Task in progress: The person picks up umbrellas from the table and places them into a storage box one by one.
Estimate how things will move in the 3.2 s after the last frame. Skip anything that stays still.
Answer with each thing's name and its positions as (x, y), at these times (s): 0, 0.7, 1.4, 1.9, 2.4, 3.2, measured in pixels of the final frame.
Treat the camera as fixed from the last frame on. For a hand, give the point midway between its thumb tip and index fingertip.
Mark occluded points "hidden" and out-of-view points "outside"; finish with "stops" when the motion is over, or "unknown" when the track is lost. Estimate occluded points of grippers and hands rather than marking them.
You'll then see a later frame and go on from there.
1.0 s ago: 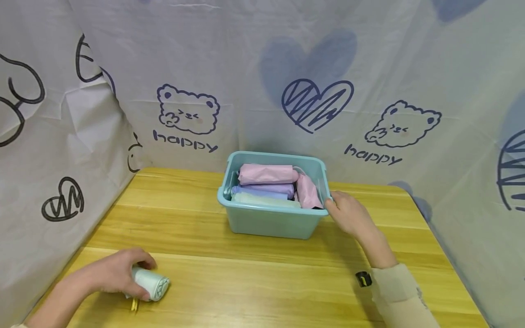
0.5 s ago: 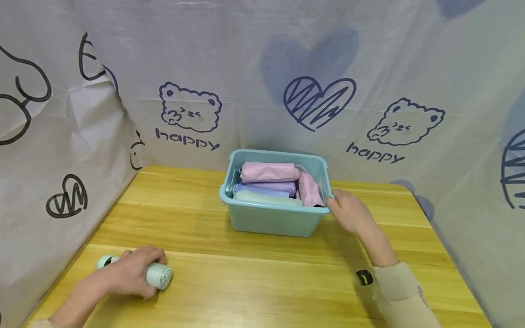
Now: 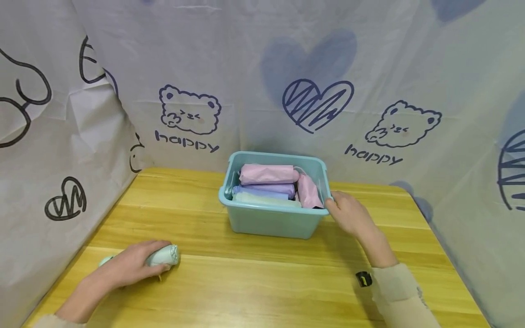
mint green folded umbrella: (146, 261) (154, 234) (178, 194) (213, 172) (256, 158) hidden
left hand: (176, 251) (176, 220) (199, 183) (233, 165) (273, 158) unknown

